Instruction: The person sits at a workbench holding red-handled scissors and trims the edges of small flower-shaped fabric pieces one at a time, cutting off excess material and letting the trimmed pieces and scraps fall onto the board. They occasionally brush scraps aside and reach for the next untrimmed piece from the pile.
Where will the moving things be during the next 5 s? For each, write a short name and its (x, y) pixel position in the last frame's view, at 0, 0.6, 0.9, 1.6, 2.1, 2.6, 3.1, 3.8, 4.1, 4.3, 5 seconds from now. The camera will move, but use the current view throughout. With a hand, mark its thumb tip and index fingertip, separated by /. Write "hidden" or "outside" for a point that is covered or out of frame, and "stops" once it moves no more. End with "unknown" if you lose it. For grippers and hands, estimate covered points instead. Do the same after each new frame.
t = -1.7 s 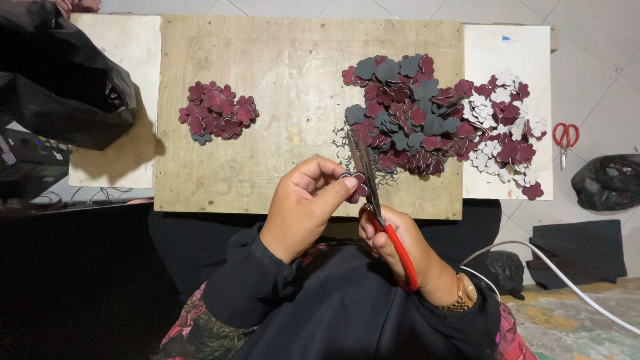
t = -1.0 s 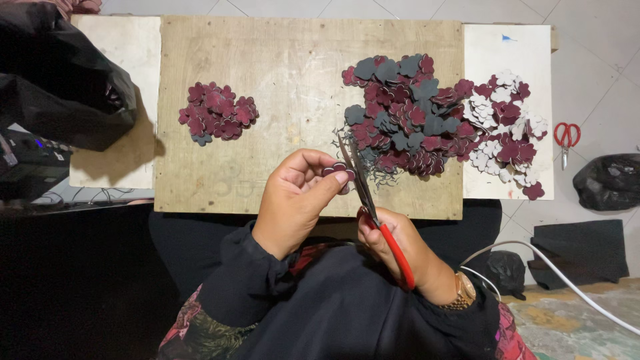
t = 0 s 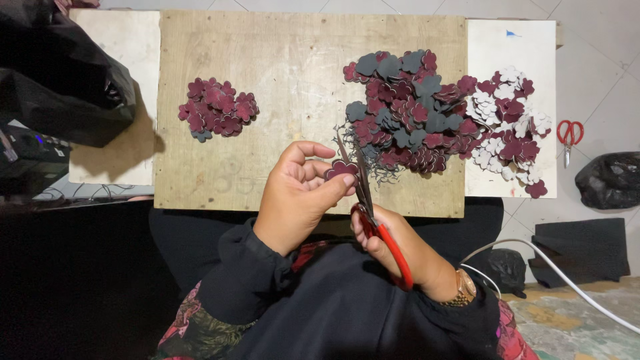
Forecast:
large red-handled scissors: (367, 207) (368, 206) (367, 205) (360, 206) (349, 208) (354, 207) (347, 213) (359, 208) stops
maroon fabric flower: (342, 174) (345, 175) (346, 177) (342, 167) (333, 166) (336, 167) (324, 176) (341, 182) (345, 179) (346, 177) (341, 171)
left hand: (344, 179)/(332, 154) (347, 182)/(336, 159) (347, 181)/(341, 170) (340, 177)/(338, 163) (329, 174)/(327, 162) (331, 176)/(333, 165) (320, 184)/(315, 176) (340, 187)/(331, 183) (342, 187)/(333, 183) (345, 181)/(339, 175) (340, 178)/(333, 165)
right hand: (370, 245)/(356, 234) (371, 243)/(353, 229) (370, 235)/(352, 226) (357, 242)/(345, 225) (340, 245)/(333, 225) (342, 244)/(334, 218) (352, 254)/(328, 210) (361, 244)/(338, 207) (371, 239)/(345, 223) (374, 241)/(352, 229) (371, 239)/(356, 235)

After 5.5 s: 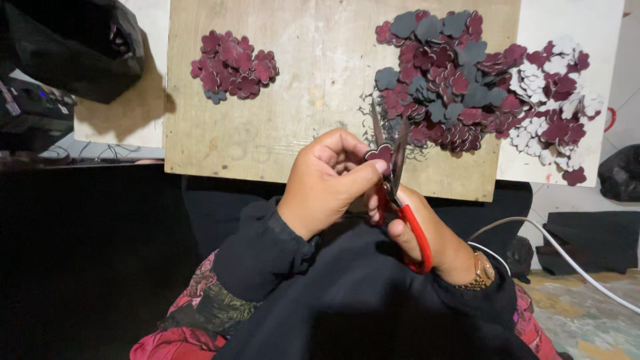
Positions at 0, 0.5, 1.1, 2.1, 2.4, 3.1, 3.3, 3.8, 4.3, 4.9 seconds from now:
large red-handled scissors: (393, 189) (387, 187) (385, 191) (394, 184) (394, 185) (392, 183) (391, 183) (384, 181) stops
maroon fabric flower: (379, 159) (375, 158) (374, 168) (387, 166) (383, 165) (378, 163) (375, 163) (360, 156) (358, 150) (348, 147)
left hand: (378, 166)/(369, 161) (369, 163)/(365, 154) (369, 170)/(365, 163) (382, 164)/(374, 168) (378, 165)/(373, 163) (371, 160)/(366, 157) (368, 159)/(364, 156) (354, 151)/(351, 149) (354, 146)/(352, 139) (353, 149)/(346, 134)
right hand: (395, 229)/(370, 207) (395, 222)/(361, 199) (396, 230)/(357, 198) (402, 218)/(369, 197) (401, 217)/(372, 202) (399, 217)/(378, 209) (396, 215)/(380, 210) (387, 214)/(377, 212) (388, 207)/(380, 213) (383, 205)/(378, 214)

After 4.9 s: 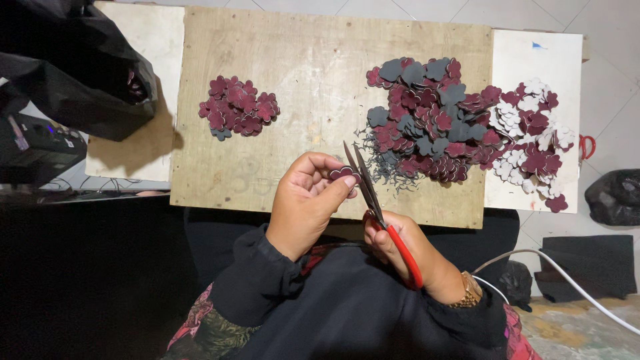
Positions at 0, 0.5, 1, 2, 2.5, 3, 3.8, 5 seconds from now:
maroon fabric flower: (344, 180) (341, 173) (345, 177) (372, 181) (372, 180) (372, 189) (368, 189) (374, 197)
left hand: (349, 182)/(341, 169) (339, 178)/(343, 162) (345, 180)/(350, 168) (363, 189)/(354, 175) (364, 187)/(354, 175) (367, 193)/(361, 185) (364, 194)/(364, 187) (370, 197)/(363, 195)
right hand: (378, 234)/(373, 242) (381, 224)/(377, 235) (395, 237)/(368, 230) (389, 249)/(360, 224) (394, 243)/(369, 233) (390, 247)/(365, 229) (388, 242)/(363, 229) (391, 243)/(362, 223)

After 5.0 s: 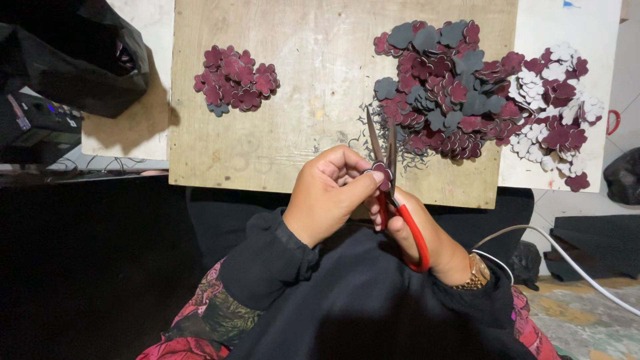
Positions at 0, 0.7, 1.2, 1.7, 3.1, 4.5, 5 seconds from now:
large red-handled scissors: (389, 193) (417, 166) (451, 149) (456, 159) stops
maroon fabric flower: (380, 176) (235, 92) hidden hidden hidden hidden hidden
thin dark fabric scraps: (394, 145) (394, 145) (374, 140) (395, 136) (432, 128) stops
left hand: (376, 176)/(369, 174) (251, 96)/(234, 82) (356, 163)/(309, 109) (408, 126)/(366, 68) (385, 100)/(388, 89) (390, 110)/(384, 92) (391, 104)/(387, 91)
right hand: (398, 224)/(367, 203) (414, 182)/(400, 188) (448, 156)/(431, 173) (437, 168)/(429, 179) (435, 163)/(424, 176) stops

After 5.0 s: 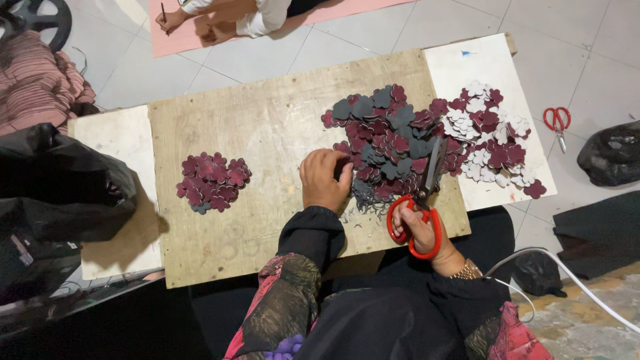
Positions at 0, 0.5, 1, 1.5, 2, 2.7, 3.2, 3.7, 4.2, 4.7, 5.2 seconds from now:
large red-handled scissors: (423, 195) (421, 195) (422, 194) (423, 196) (421, 190) (362, 152) (356, 143) (370, 223) stops
maroon fabric flower: (344, 154) (344, 154) (344, 154) (344, 154) (344, 153) (298, 170) (312, 174) (346, 186) (352, 190) stops
left hand: (351, 165)/(343, 155) (346, 155)/(338, 145) (341, 159)/(337, 143) (342, 157)/(338, 143) (340, 159)/(338, 151) (296, 178)/(286, 169) (308, 181)/(301, 170) (339, 197)/(326, 176) (345, 201)/(328, 175) (347, 199)/(329, 176) (349, 201)/(334, 184)
right hand: (402, 208)/(400, 221) (402, 205)/(396, 221) (401, 202)/(396, 221) (401, 200)/(395, 218) (400, 196)/(393, 217) (344, 181)/(380, 149) (340, 171)/(376, 153) (372, 257)/(346, 228) (371, 256)/(349, 233) (379, 254)/(360, 246) (376, 257)/(362, 242)

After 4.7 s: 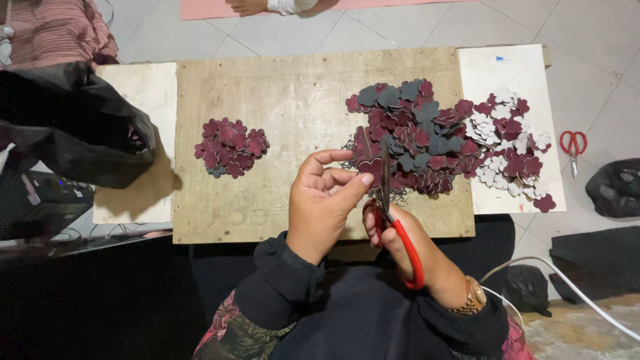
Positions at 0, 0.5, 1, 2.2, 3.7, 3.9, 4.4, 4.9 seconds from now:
maroon fabric flower: (372, 171) (372, 174) (376, 181) (376, 195) (361, 185) (359, 183) (353, 179) (360, 181)
left hand: (365, 180)/(350, 155) (367, 182)/(354, 164) (369, 185)/(363, 179) (373, 193)/(371, 199) (356, 180)/(356, 178) (354, 179)/(354, 178) (355, 181)/(357, 169) (355, 185)/(357, 172)
right hand: (391, 235)/(368, 228) (385, 239)/(370, 226) (391, 242)/(369, 230) (392, 240)/(369, 231) (386, 236)/(375, 239) (383, 235)/(377, 241) (383, 232)/(373, 235) (379, 245)/(363, 234)

